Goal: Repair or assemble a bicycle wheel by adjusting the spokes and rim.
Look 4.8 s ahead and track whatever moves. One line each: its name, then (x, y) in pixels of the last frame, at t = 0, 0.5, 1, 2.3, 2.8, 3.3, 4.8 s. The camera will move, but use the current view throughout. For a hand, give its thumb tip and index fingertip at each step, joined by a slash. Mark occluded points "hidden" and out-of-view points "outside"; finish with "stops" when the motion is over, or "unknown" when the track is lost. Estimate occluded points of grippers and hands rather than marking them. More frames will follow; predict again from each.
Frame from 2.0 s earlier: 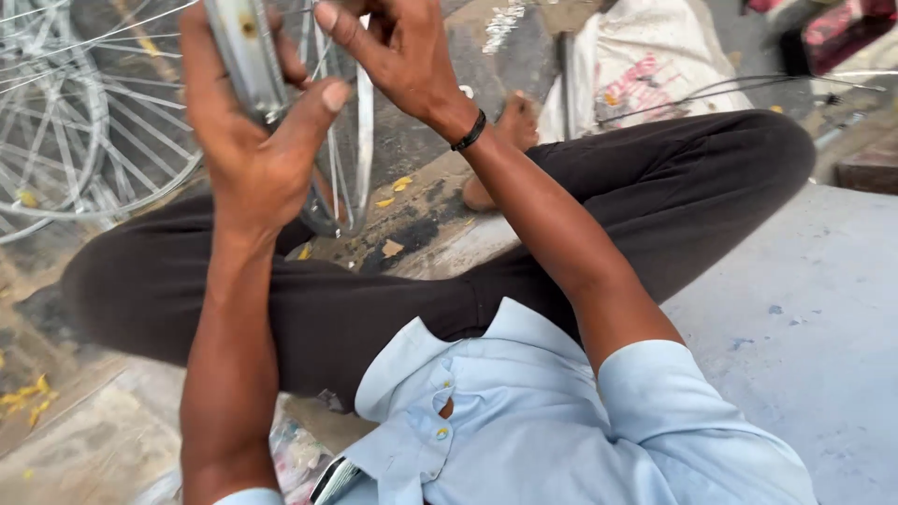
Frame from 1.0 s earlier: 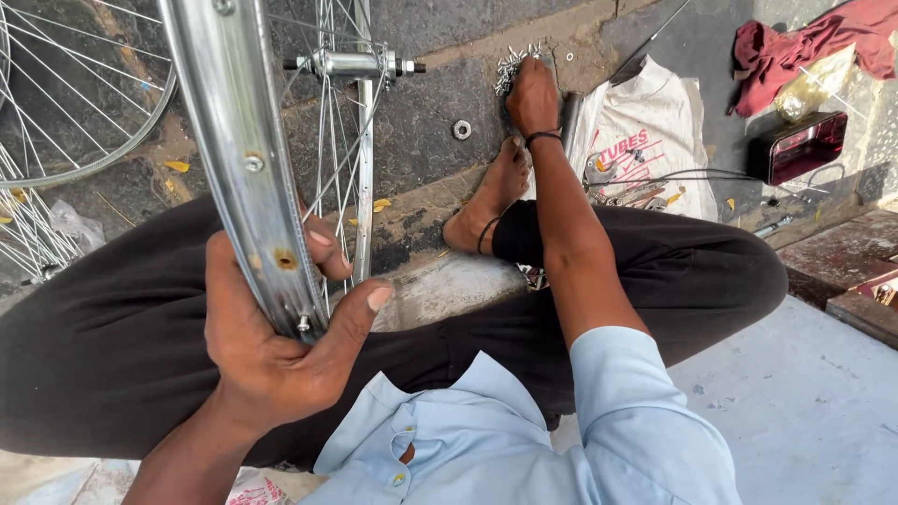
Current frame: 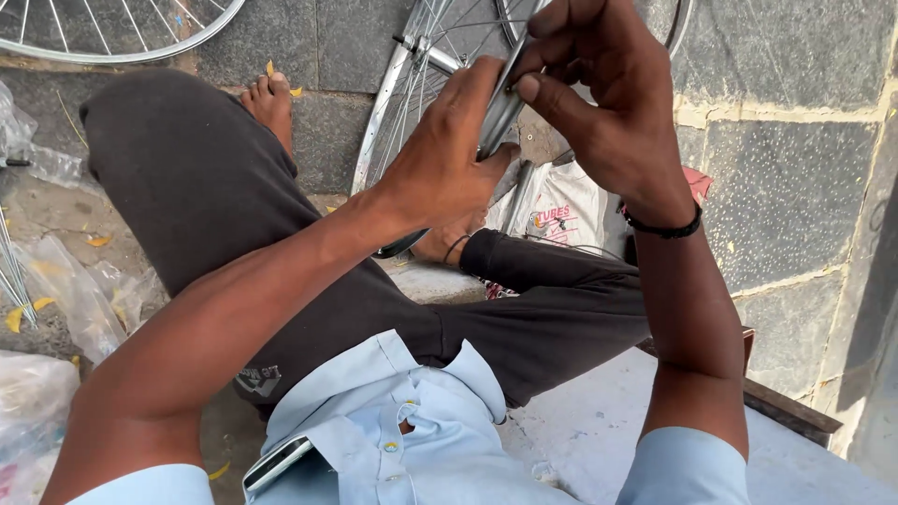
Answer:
partly laced silver bicycle wheel: (456, 77) (456, 71) (434, 92) (436, 101) (488, 50) (533, 65) (404, 127)
left hand: (518, 151)/(512, 76) (516, 124)/(495, 77) (450, 47)/(459, 24) (435, 83)/(426, 44) (497, 134)/(472, 69) (538, 154)/(518, 105) (399, 65)/(387, 72)
right hand: (521, 81)/(544, 40) (539, 70)/(560, 32) (463, 76)/(428, 48) unknown

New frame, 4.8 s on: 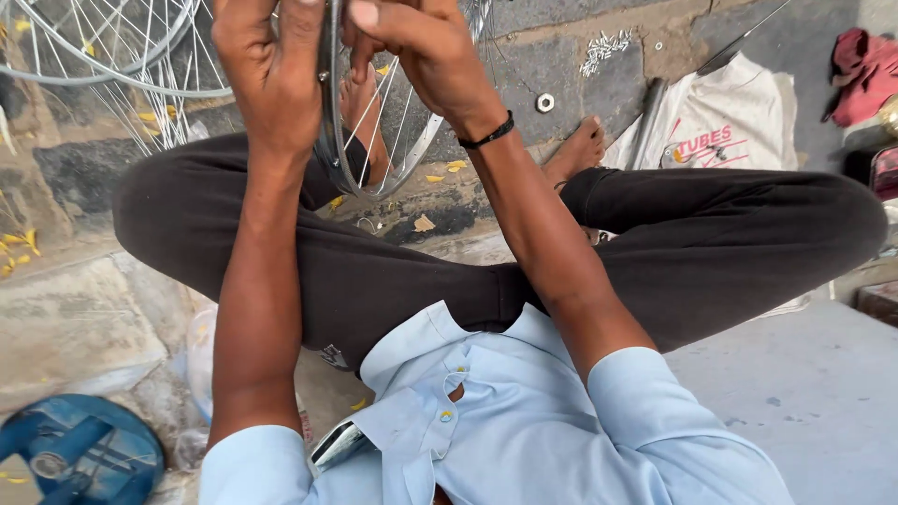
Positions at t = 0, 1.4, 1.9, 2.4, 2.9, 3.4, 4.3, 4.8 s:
partly laced silver bicycle wheel: (372, 70) (398, 55) (417, 32) (399, 7) (447, 9) (455, 2) outside outside
left hand: outside/(326, 9) outside (416, 9)/outside (467, 55)/outside (477, 55)/outside (468, 51)/outside (502, 52)/outside (507, 96)/(475, 30)
right hand: (364, 17)/(339, 12) (353, 13)/outside (450, 8)/outside outside (492, 26)/(512, 0) outside (615, 36)/(625, 35) outside

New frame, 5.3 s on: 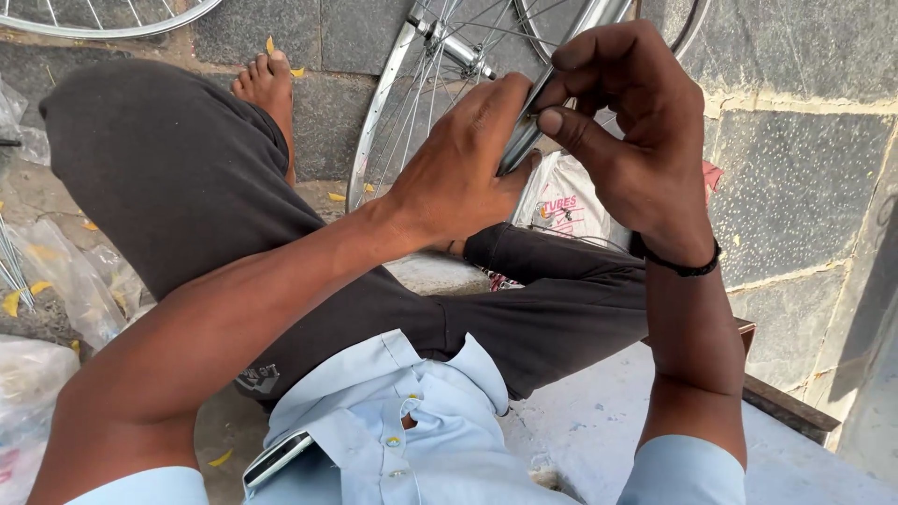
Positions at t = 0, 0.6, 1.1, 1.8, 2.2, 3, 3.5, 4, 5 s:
partly laced silver bicycle wheel: (470, 70) (458, 69) (453, 116) (427, 104) (422, 104) (498, 93) (500, 37) (538, 112) (496, 132)
left hand: (536, 160)/(525, 105) (537, 150)/(520, 101) (487, 73)/(488, 57) (422, 37)/outside (435, 43)/(422, 4) (506, 136)/(501, 81) (509, 154)/(487, 93) (548, 190)/(531, 136) (527, 202)/(539, 151)
right hand: (538, 116)/(569, 71) (543, 83)/(595, 38) (481, 89)/(445, 61) (415, 50)/(371, 35) (378, 41)/(348, 44) (494, 136)/(497, 133) (487, 135)/(493, 130) (658, 88)/(665, 85) (544, 176)/(561, 153)

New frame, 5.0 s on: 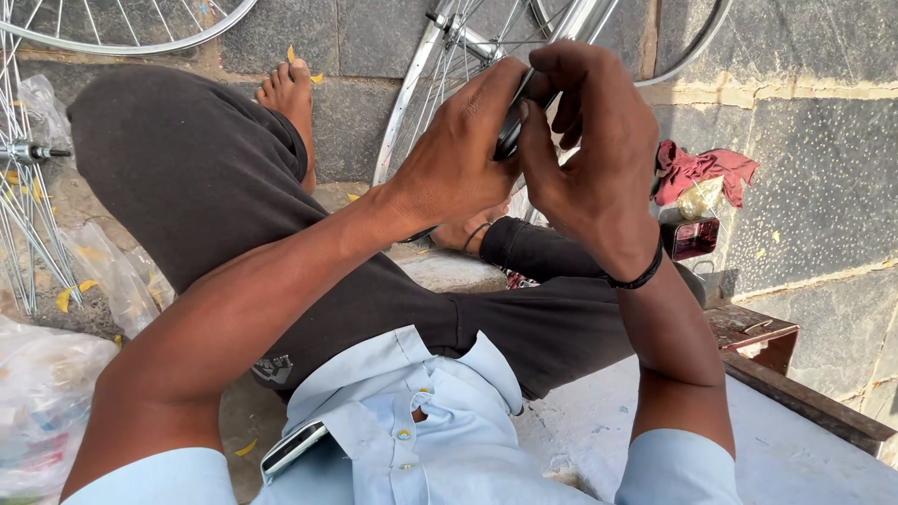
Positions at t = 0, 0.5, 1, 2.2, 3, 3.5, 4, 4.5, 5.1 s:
partly laced silver bicycle wheel: (484, 63) (484, 66) (466, 58) (408, 117) (412, 90) (409, 87) (408, 85) (422, 70) (441, 65)
left hand: (519, 147)/(530, 85) (545, 144)/(530, 84) (550, 137)/(533, 88) (411, 35)/(373, 68) (388, 22)/outside (384, 21)/outside (385, 21)/outside outside (509, 104)/(488, 26)
right hand: (534, 106)/(549, 71) (576, 82)/(567, 85) (537, 107)/(560, 66) (436, 76)/(414, 77) (393, 49)/(372, 9) (395, 34)/(360, 34) (397, 35)/(363, 28) (442, 51)/(440, 34) (464, 78)/(449, 75)

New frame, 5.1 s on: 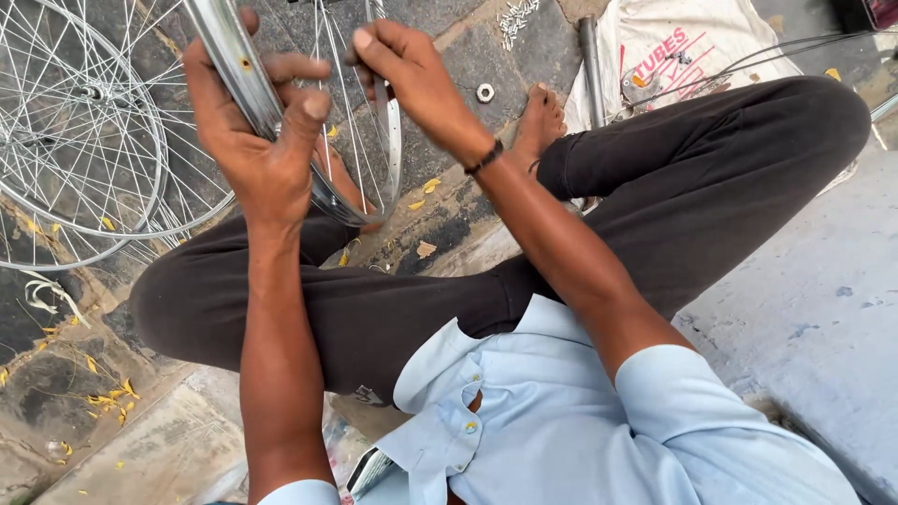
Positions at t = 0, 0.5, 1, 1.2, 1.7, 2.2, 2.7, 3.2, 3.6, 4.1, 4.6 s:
partly laced silver bicycle wheel: (302, 84) (305, 57) (300, 83) (311, 91) (267, 52) outside outside outside (253, 73) (246, 92) (307, 60)
left hand: (333, 86)/(263, 36) (345, 115)/(264, 65) (332, 97)/(260, 38) (349, 91)/(303, 32) (309, 51)/(224, 7) (321, 60)/(255, 12) (336, 67)/(282, 15) (351, 86)/(310, 53) (378, 104)/(312, 66) (365, 112)/(308, 65) (296, 83)/(257, 24)
right hand: (364, 55)/(360, 60) (379, 31)/(385, 44) (357, 53)/(363, 27) (322, 20)/(315, 34) (537, 39)/(545, 30) (489, 11)/(493, 2) outside outside (305, 73)/(251, 22) (285, 95)/(241, 43) (344, 49)/(311, 55)

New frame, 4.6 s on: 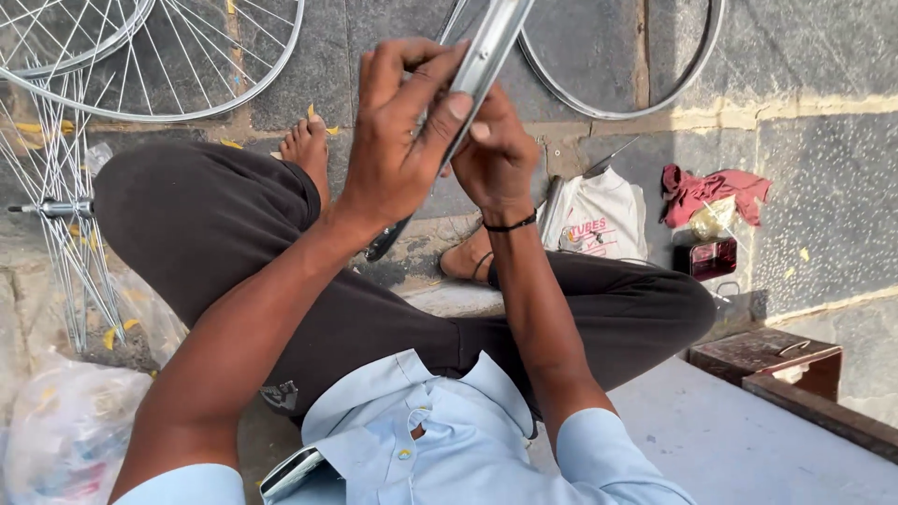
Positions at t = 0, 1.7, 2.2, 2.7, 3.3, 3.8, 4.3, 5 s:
partly laced silver bicycle wheel: (463, 91) (464, 112) (450, 45) (495, 93) (427, 133) (429, 129) (464, 145) (445, 157)
left hand: (466, 104)/(465, 48) (468, 156)/(437, 106) (469, 158)/(434, 139) (498, 192)/(481, 135) (494, 197)/(474, 162) (486, 191)/(481, 156) (467, 161)/(466, 111) (394, 159)/(390, 130)

